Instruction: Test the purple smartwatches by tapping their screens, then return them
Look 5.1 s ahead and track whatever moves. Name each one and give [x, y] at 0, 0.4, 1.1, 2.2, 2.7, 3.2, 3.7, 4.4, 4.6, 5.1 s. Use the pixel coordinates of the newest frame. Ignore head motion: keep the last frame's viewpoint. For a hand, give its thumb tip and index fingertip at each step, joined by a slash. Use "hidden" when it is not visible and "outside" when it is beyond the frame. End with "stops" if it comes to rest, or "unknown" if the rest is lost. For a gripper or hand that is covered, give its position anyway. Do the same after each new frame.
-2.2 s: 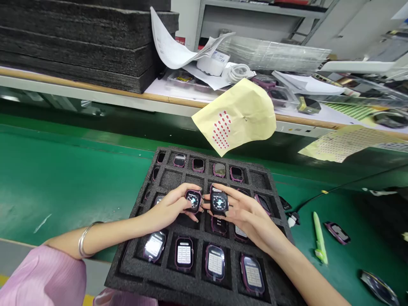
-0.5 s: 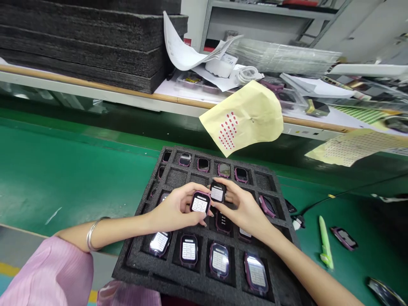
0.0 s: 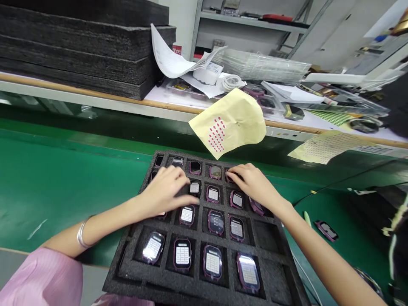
purple smartwatch: [177, 162] [176, 158] [185, 168] [189, 180] [189, 181] [187, 179] [188, 183] [189, 181] [193, 181] [193, 182]
purple smartwatch: [229, 176] [232, 172] [220, 178] [223, 190] [224, 192] [228, 192] [241, 198] [226, 186] [228, 187] [226, 190]
left hand: [196, 199]/[189, 184] [182, 159]/[178, 162] [191, 161]/[195, 162] [197, 186]/[198, 171] [198, 188]/[201, 172] [196, 184]/[199, 169] [197, 191]/[202, 169] [192, 178]/[195, 167] [193, 184]/[199, 171] [199, 188]/[199, 175]
right hand: [226, 174]/[224, 176] [228, 170]/[230, 170] [225, 178]/[216, 163] [226, 191]/[216, 175] [226, 193]/[216, 176] [230, 194]/[219, 178] [247, 199]/[234, 180] [228, 187]/[218, 169] [229, 193]/[219, 170] [230, 190]/[218, 170]

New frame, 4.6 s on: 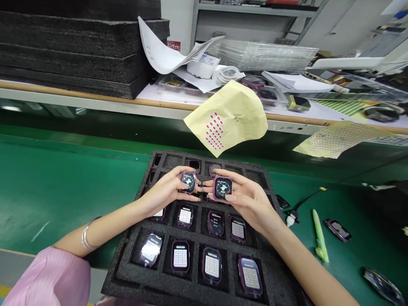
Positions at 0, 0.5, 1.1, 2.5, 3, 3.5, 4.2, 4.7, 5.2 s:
purple smartwatch: [188, 181] [188, 183] [183, 185] [181, 192] [179, 194] [188, 186] [190, 188] [186, 191] [185, 191]
purple smartwatch: [223, 188] [220, 190] [221, 198] [228, 205] [230, 208] [223, 192] [224, 192] [220, 200] [222, 202]
left hand: [189, 185]/[195, 171] [195, 189]/[196, 175] [194, 191]/[195, 177] [199, 194]/[191, 192] [198, 193]/[187, 190] [189, 184]/[198, 172] [197, 195]/[199, 178] [193, 199]/[199, 187] [189, 198]/[194, 188]
right hand: [226, 194]/[217, 169] [227, 190]/[215, 169] [225, 201]/[215, 182] [236, 222]/[215, 192] [237, 223]/[218, 193] [228, 191]/[216, 171] [226, 192]/[216, 171] [223, 205]/[214, 186] [225, 207]/[215, 187]

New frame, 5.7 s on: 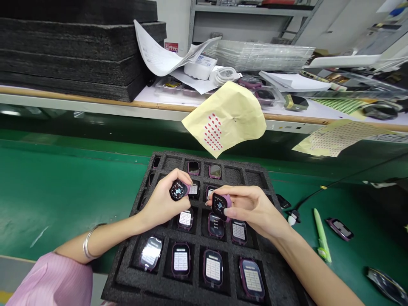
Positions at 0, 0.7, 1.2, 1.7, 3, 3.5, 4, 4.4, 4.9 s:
purple smartwatch: [179, 190] [177, 189] [185, 186] [191, 189] [183, 192] [183, 193] [184, 193] [183, 192] [182, 190]
purple smartwatch: [221, 206] [225, 209] [220, 197] [221, 193] [217, 202] stops
left hand: [185, 196]/[188, 186] [185, 196]/[186, 186] [195, 191]/[192, 175] [191, 193]/[199, 176] [189, 200]/[193, 190] [189, 201]/[192, 192] [188, 201]/[191, 191] [188, 200]/[189, 190] [187, 197]/[189, 188]
right hand: [225, 212]/[214, 192] [229, 218]/[218, 196] [226, 193]/[212, 178] [223, 194]/[214, 173] [219, 206]/[210, 186] [220, 208]/[209, 188] stops

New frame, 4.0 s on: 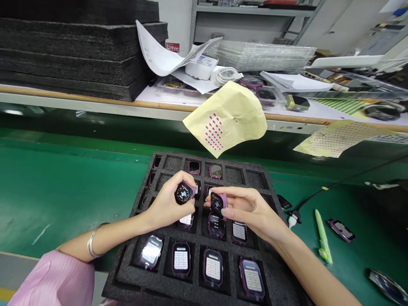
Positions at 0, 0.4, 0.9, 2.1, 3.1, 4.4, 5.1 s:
purple smartwatch: [184, 192] [183, 192] [183, 189] [189, 188] [193, 190] hidden hidden
purple smartwatch: [218, 204] [219, 205] [219, 204] [221, 192] [227, 198] [247, 181] [247, 181]
purple smartwatch: [215, 171] [215, 171] [215, 171] [215, 171] [215, 171] [214, 171] [229, 181]
left hand: [188, 200]/[192, 191] [188, 199]/[190, 190] [188, 197]/[190, 188] [190, 188]/[197, 176] [200, 191]/[202, 182] [196, 169]/[190, 167] [200, 161]/[199, 164]
right hand: [222, 211]/[210, 189] [223, 211]/[210, 190] [222, 208]/[212, 189] [224, 195]/[215, 173] [233, 190]/[219, 174] [213, 169]/[211, 169] [227, 168]/[217, 166]

